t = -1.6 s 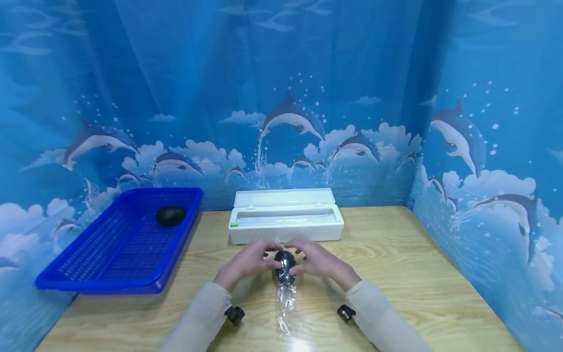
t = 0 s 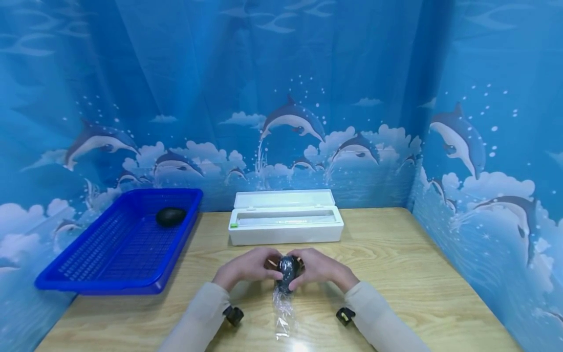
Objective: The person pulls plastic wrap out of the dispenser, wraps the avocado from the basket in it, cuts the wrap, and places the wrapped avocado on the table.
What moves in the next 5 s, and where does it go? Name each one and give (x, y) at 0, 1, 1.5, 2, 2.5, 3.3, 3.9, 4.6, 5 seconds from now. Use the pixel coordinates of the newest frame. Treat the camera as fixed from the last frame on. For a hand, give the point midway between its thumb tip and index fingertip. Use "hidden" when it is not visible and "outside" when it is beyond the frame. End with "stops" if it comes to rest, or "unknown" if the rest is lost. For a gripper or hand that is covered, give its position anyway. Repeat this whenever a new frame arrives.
plastic-wrapped avocado: (287, 273) (286, 254) (286, 249) (286, 246) (286, 245) (286, 244) (286, 250) (286, 267) (286, 276)
left hand: (284, 271) (281, 251) (281, 247) (280, 246) (281, 247) (280, 246) (281, 242) (286, 252) (285, 259)
right hand: (286, 274) (286, 253) (287, 248) (290, 246) (289, 245) (289, 244) (288, 247) (290, 263) (291, 269)

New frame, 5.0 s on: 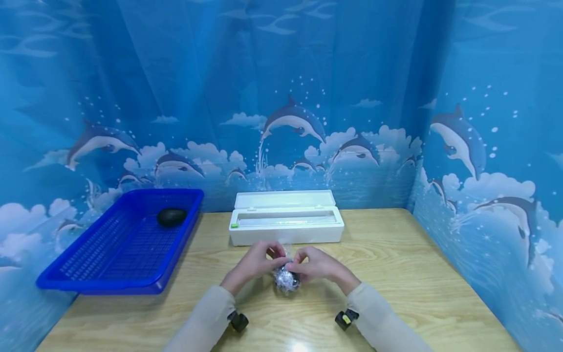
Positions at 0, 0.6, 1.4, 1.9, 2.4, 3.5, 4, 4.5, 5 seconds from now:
left hand: (285, 259) (285, 264) (282, 248) (282, 256) (283, 259) (285, 273) (287, 270) (283, 273) (282, 268)

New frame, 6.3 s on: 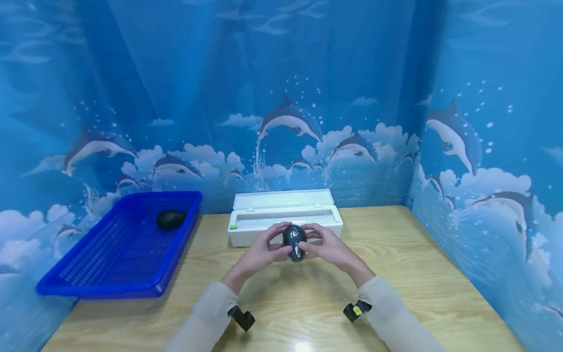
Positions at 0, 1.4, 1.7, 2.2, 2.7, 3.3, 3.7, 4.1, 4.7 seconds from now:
plastic-wrapped avocado: (295, 242) (389, 251) (388, 249) (388, 250) (381, 248) stops
left hand: (292, 235) (383, 243) (380, 240) (377, 239) (350, 230) (276, 213) (258, 211) (256, 214) (252, 214)
right hand: (299, 236) (388, 245) (390, 239) (392, 233) (384, 217) (346, 222) (332, 214) (319, 216) (321, 215)

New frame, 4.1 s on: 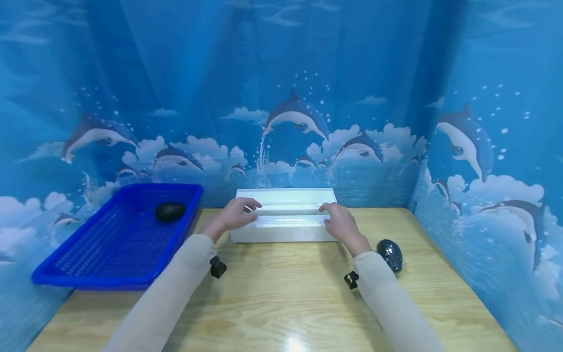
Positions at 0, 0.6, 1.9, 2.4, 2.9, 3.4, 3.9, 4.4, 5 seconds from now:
clear plastic wrap sheet: (289, 221) (288, 219) (288, 215) (288, 212) (288, 209) (289, 207) stops
left hand: (258, 211) (254, 211) (249, 210) (248, 203) (247, 196) (247, 195) (246, 193) (246, 192) (244, 188)
right hand: (322, 215) (324, 215) (324, 203) (327, 197) (328, 191) (328, 190) (329, 188) (329, 186) (330, 183)

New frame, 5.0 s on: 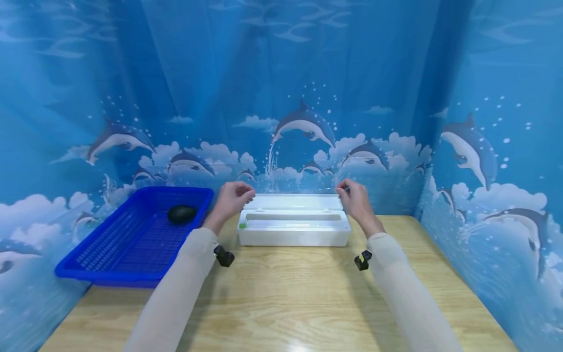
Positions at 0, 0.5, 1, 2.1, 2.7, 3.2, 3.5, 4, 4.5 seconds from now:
clear plastic wrap sheet: (296, 206) (295, 202) (296, 198) (297, 192) (298, 211) (298, 236) (296, 254) (294, 262) (294, 268)
left hand: (253, 191) (252, 183) (251, 174) (247, 166) (249, 202) (248, 244) (245, 274) (245, 297) (247, 305)
right hand: (336, 188) (339, 179) (341, 171) (348, 162) (352, 203) (351, 247) (348, 273) (343, 296) (343, 305)

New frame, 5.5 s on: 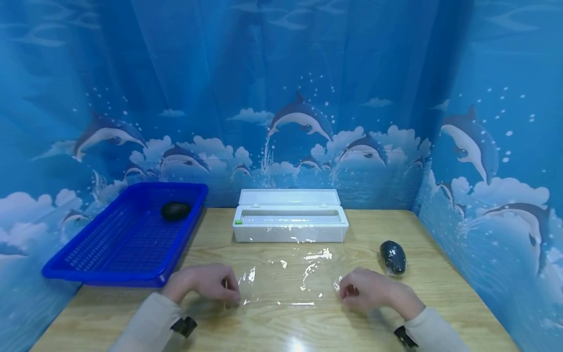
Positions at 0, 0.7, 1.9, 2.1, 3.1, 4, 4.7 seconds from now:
dark avocado: (176, 211) (176, 211) (176, 211) (176, 211) (178, 211) (181, 199) (193, 184)
left hand: (236, 303) (208, 212) (166, 201) (170, 205) (177, 213) (179, 201) (189, 186)
right hand: (343, 303) (352, 251) (340, 215) stops

